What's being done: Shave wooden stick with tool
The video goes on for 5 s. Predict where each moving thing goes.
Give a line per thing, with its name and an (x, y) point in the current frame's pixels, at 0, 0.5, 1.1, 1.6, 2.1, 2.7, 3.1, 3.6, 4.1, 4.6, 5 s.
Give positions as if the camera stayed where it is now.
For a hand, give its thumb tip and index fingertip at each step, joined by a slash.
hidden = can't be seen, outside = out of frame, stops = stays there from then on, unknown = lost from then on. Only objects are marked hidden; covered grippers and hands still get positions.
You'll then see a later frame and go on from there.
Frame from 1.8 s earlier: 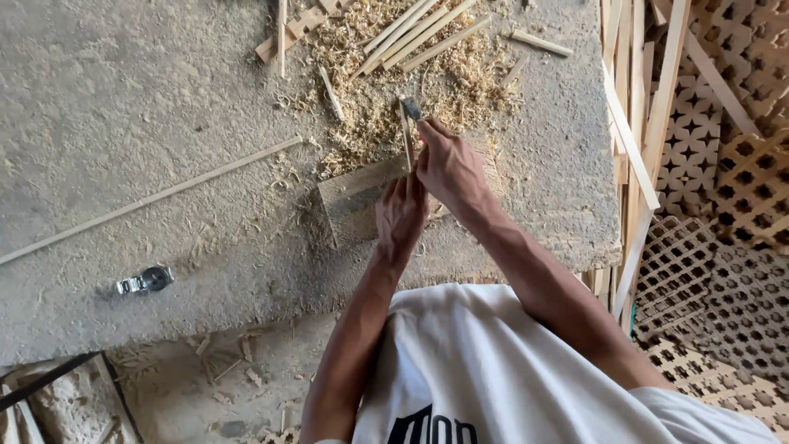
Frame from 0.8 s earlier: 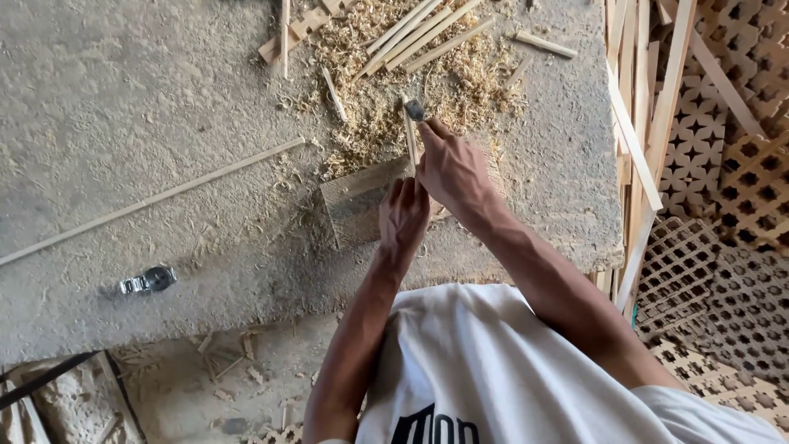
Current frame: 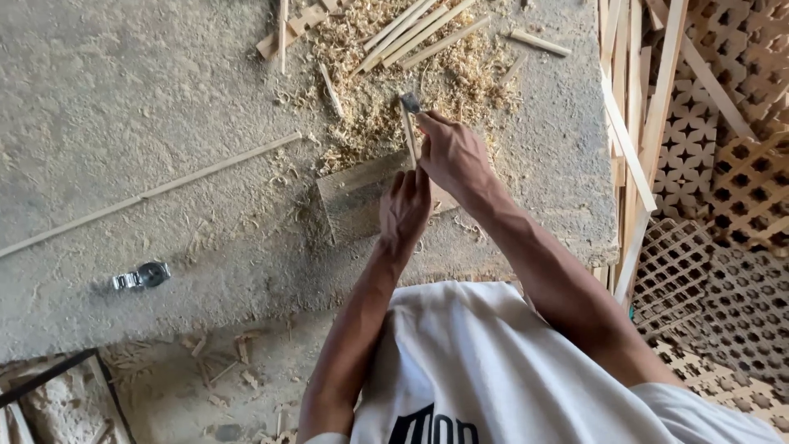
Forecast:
left hand: (421, 189)/(425, 188) (424, 176)/(425, 170) (423, 175)/(422, 176) (423, 173)/(423, 183) (423, 173)/(425, 186) (417, 172)/(418, 171) (415, 173)/(414, 170) (416, 174)/(416, 170) (419, 174)/(420, 175) stops

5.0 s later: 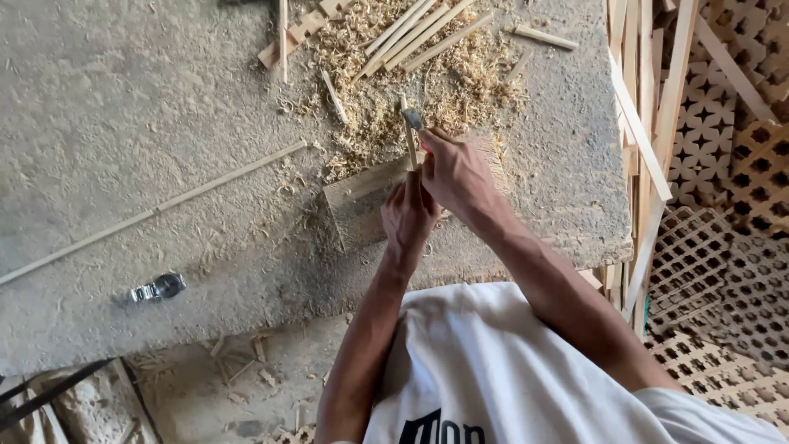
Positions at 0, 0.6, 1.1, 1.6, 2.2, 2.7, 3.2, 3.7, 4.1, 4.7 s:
red-handled chisel: (417, 123) (445, 159) (445, 165) (439, 144) (420, 117) (417, 117) (414, 110) (419, 120) (418, 112) (418, 112)
left hand: (428, 179)/(429, 181) (424, 185)/(423, 170) (419, 182)/(413, 163) (420, 181)/(418, 175) (419, 178)/(418, 172) (420, 177)/(418, 170) (427, 176)/(422, 171) (429, 180)/(424, 173) (431, 182)/(428, 178) (430, 180)/(433, 186)
right hand: (436, 158)/(422, 150) (456, 191)/(446, 149) (457, 199)/(446, 155) (446, 170)/(438, 137) (432, 153)/(417, 132) (432, 156)/(415, 135) (427, 155)/(413, 129) (433, 158)/(416, 134) (433, 152)/(414, 133) (434, 149)/(419, 135)

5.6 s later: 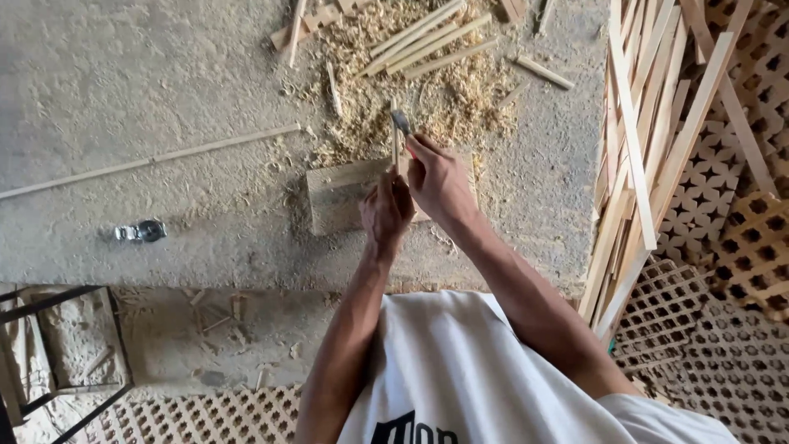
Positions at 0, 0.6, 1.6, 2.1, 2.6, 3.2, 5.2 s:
red-handled chisel: (404, 127) (401, 120) (401, 119) (404, 126) (399, 115) (403, 124) (462, 176)

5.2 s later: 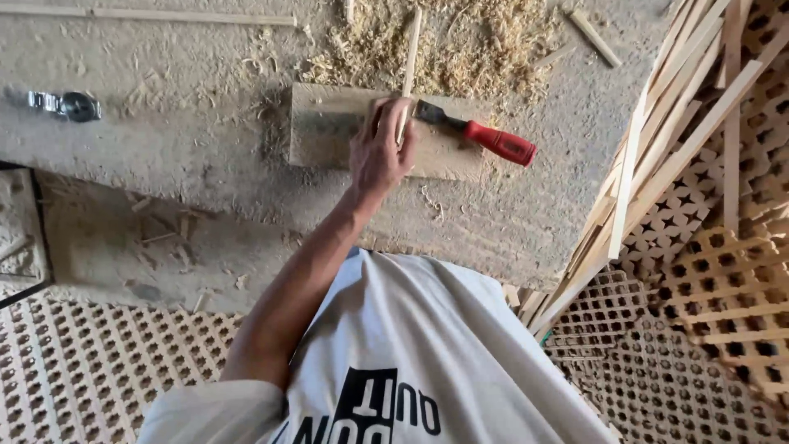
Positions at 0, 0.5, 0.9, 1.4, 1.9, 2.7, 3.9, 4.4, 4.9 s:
red-handled chisel: (478, 133) (478, 133) (478, 133) (478, 133) (470, 132) (453, 124) (426, 106) stops
thin wooden stick: (409, 74) (412, 75) (411, 78) (413, 65) (408, 46) stops
left hand: (412, 125)/(412, 107) (388, 114)/(390, 100) (386, 111)/(384, 96) (407, 113)/(392, 93) (393, 106)/(381, 85) (410, 106)/(400, 92) (411, 105)/(404, 81) (415, 108)/(408, 85) (413, 107)/(404, 88)

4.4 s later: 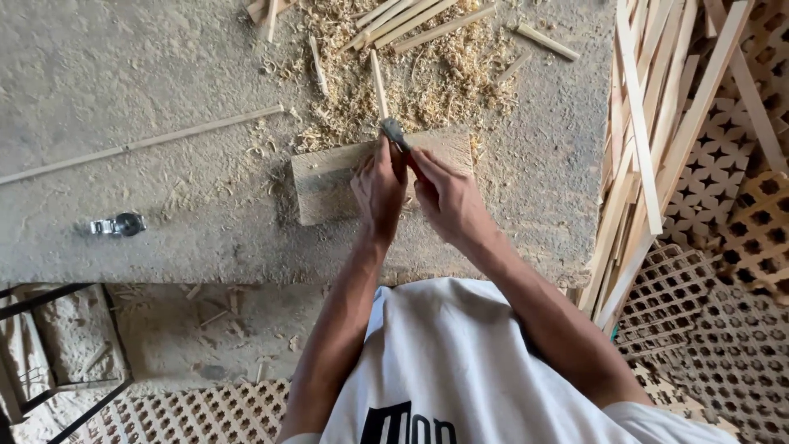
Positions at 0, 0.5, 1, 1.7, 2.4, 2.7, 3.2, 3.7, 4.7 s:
red-handled chisel: (404, 147) (406, 149) (403, 132) (407, 141) (400, 138) (401, 137) (395, 117) (401, 139) (393, 131)
thin wooden stick: (381, 99) (383, 100) (383, 95) (380, 97) (377, 93) (378, 94) (376, 80) (375, 90) (374, 90)
right hand: (419, 181)/(411, 147) (420, 187)/(414, 152) (415, 168)/(407, 132) (423, 180)/(415, 146) (415, 177)/(408, 141) (415, 175)/(406, 139) (409, 157)/(399, 121) (415, 180)/(408, 144) (407, 173)/(401, 137)

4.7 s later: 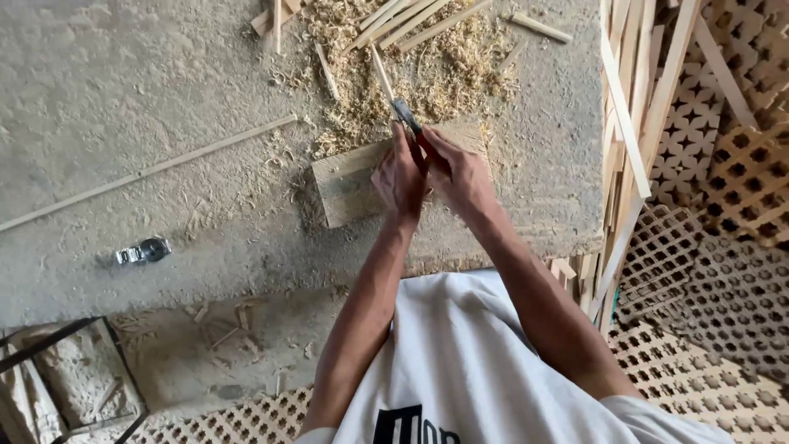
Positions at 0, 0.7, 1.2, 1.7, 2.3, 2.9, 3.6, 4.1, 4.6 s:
red-handled chisel: (414, 126) (424, 145) (442, 150) (425, 133) (425, 133) (419, 121) (416, 109) (416, 109) (414, 96)
thin wooden stick: (387, 89) (390, 96) (395, 100) (402, 95) (403, 95) (398, 87) (398, 83) (400, 92) (400, 96)
left hand: (413, 138)/(399, 123) (411, 139)/(396, 125) (416, 143)/(405, 134) (416, 143)/(414, 136) (416, 146)/(413, 133) (418, 147)/(413, 136) (421, 144)/(415, 141) (420, 144)/(412, 132) (418, 143)/(412, 132)
right hand: (431, 164)/(422, 130) (436, 175)/(426, 139) (449, 178)/(444, 146) (437, 169)/(431, 137) (434, 166)/(425, 135) (430, 164)/(422, 128) (428, 159)/(419, 122) (424, 151)/(413, 116) (422, 135)/(413, 104)

